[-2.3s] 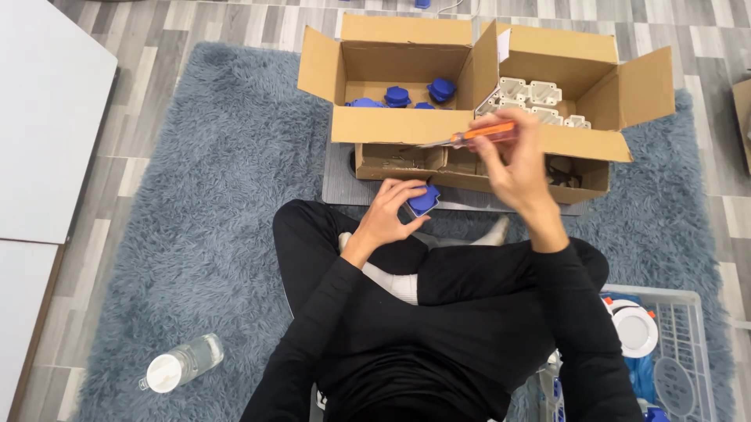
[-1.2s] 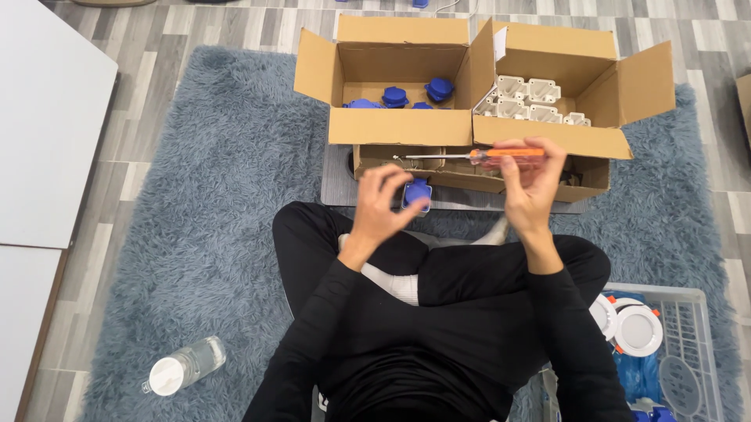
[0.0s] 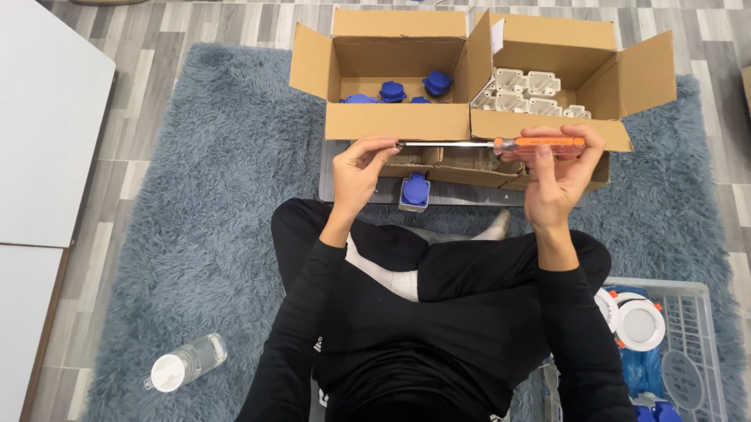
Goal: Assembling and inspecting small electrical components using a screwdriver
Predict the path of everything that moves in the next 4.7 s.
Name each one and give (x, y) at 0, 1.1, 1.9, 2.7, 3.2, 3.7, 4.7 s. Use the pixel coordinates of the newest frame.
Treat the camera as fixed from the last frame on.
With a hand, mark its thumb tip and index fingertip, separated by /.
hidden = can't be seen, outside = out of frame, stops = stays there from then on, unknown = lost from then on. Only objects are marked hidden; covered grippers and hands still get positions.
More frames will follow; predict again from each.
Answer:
orange-handled screwdriver: (516, 145) (519, 138) (463, 139) (447, 136) (446, 133) (442, 140) (444, 141)
left hand: (398, 150)/(397, 143) (419, 203)/(412, 174) (427, 212)/(413, 187) stops
right hand: (546, 143)/(569, 127) (535, 131)/(575, 94) (464, 141)/(470, 98) (436, 137)/(437, 97) (426, 133)/(437, 101) (453, 153)/(426, 96) (437, 149)/(431, 102)

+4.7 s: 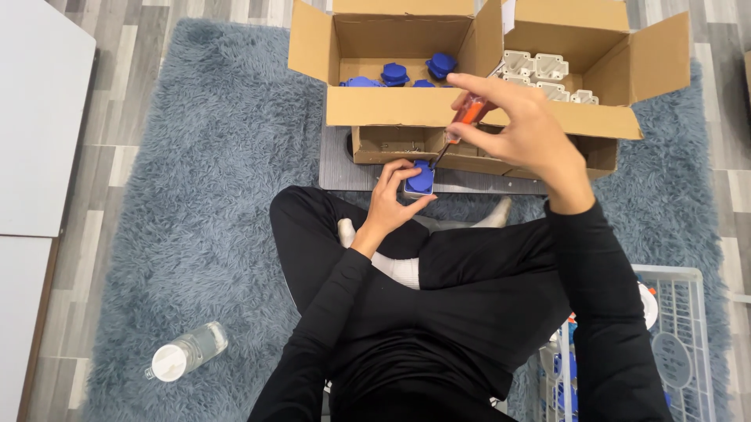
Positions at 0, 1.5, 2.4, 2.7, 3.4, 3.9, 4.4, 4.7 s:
orange-handled screwdriver: (464, 121) (451, 146) (451, 133) (457, 134) (452, 141) (475, 143) (445, 152) (448, 155)
right hand: (455, 129)/(452, 78) (447, 161)/(437, 111) (444, 147)/(438, 108) (436, 136)/(450, 94) (441, 156)/(453, 116) (480, 148)/(512, 124) (440, 158)/(454, 140) (446, 159)/(459, 140)

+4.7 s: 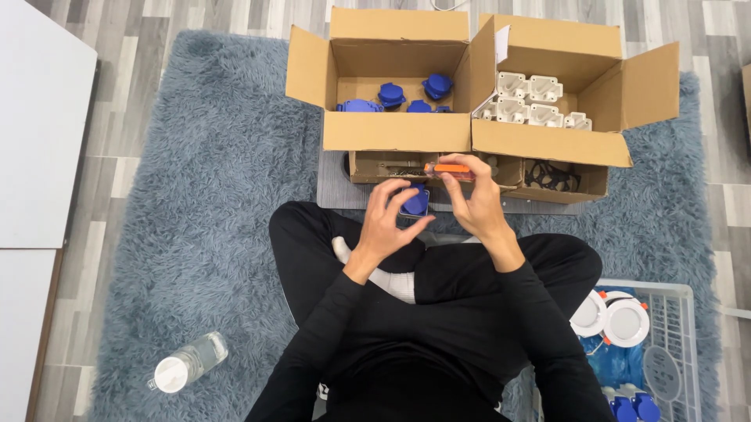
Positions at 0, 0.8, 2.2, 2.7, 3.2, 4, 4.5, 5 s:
orange-handled screwdriver: (444, 171) (471, 171) (488, 174) (494, 180) (433, 218) (374, 194) (400, 206) (405, 211)
left hand: (431, 215)/(418, 189) (391, 175)/(380, 150) (384, 173)/(383, 168) (399, 201)/(400, 188) (426, 226)/(434, 203) (392, 206)/(366, 174) (421, 214)/(418, 184) (423, 223)/(425, 191)
right hand: (441, 175)/(455, 157) (482, 171)/(505, 151) (511, 174)/(533, 159) (516, 176)/(546, 148) (414, 228)/(433, 188) (409, 222)/(419, 202) (410, 222)/(417, 204) (408, 226)/(420, 209)

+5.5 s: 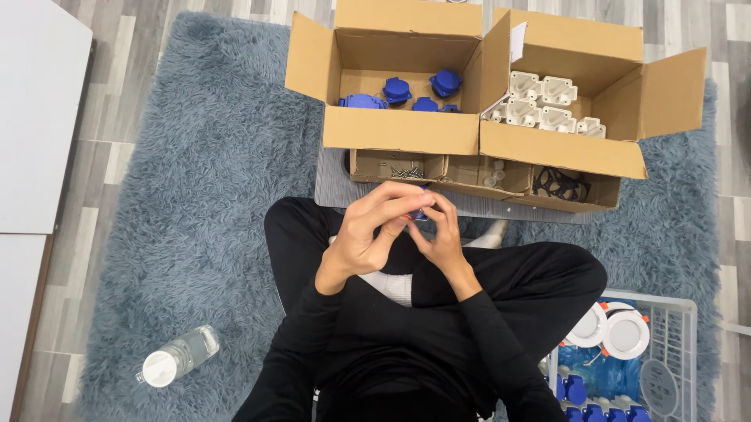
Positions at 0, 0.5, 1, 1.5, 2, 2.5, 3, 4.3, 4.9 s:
left hand: (407, 215)/(430, 199) (418, 222)/(430, 203) (424, 224)/(433, 203) (423, 224)/(431, 203) (426, 224)/(428, 197) (416, 224)/(427, 194) (407, 214)/(426, 196) (424, 221)/(432, 195) (421, 223)/(431, 196)

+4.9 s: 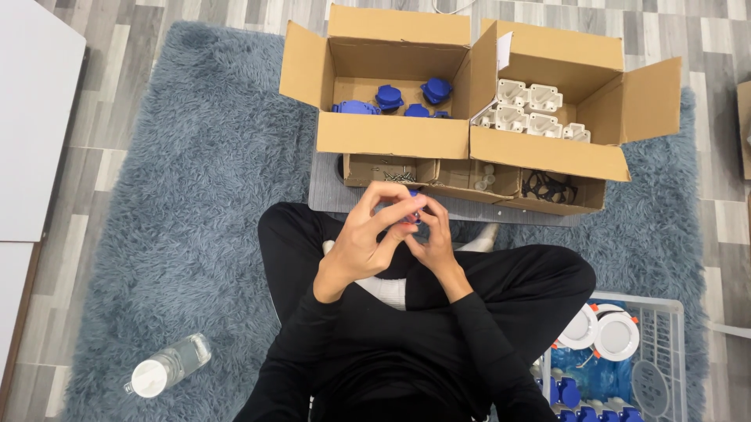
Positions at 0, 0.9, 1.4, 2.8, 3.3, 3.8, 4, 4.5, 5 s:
orange-handled screwdriver: (407, 219) (408, 223) (409, 224) (410, 221) (413, 218) (404, 327) (388, 378) (394, 394) (391, 348)
left hand: (418, 226)/(427, 199) (423, 238)/(425, 204) (425, 239)/(430, 208) (424, 236)/(425, 203) (424, 226)/(428, 197) (424, 371)/(440, 358) (377, 401)/(390, 409) (372, 420)/(380, 401) (383, 386)/(391, 381)

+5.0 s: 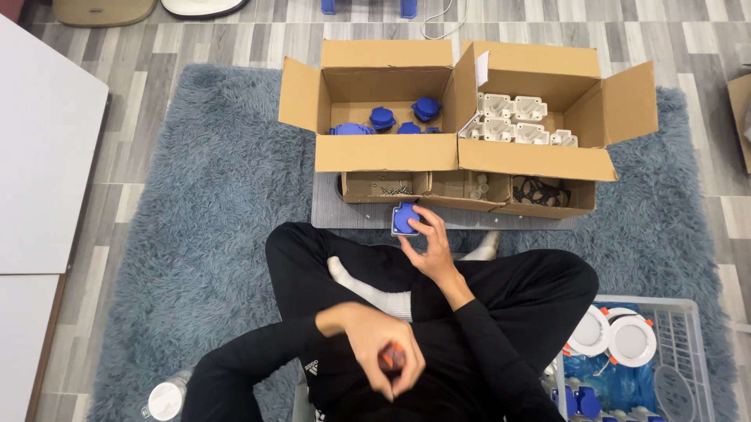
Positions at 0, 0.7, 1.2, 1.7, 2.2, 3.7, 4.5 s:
orange-handled screwdriver: (391, 358) (351, 396) (308, 277) (136, 342) (234, 239) (341, 200) (341, 230)
left hand: (384, 395)/(391, 390) (341, 413)/(342, 416) (329, 277)/(325, 278) (133, 317)/(140, 338) (253, 243)/(222, 224) (355, 206)/(326, 192) (350, 236)/(312, 205)
right hand: (400, 237)/(411, 220) (400, 235)/(410, 218) (438, 238)/(447, 238) (655, 326)/(656, 365) (543, 266)/(561, 261) (506, 252)/(509, 252) (436, 251)/(434, 243)

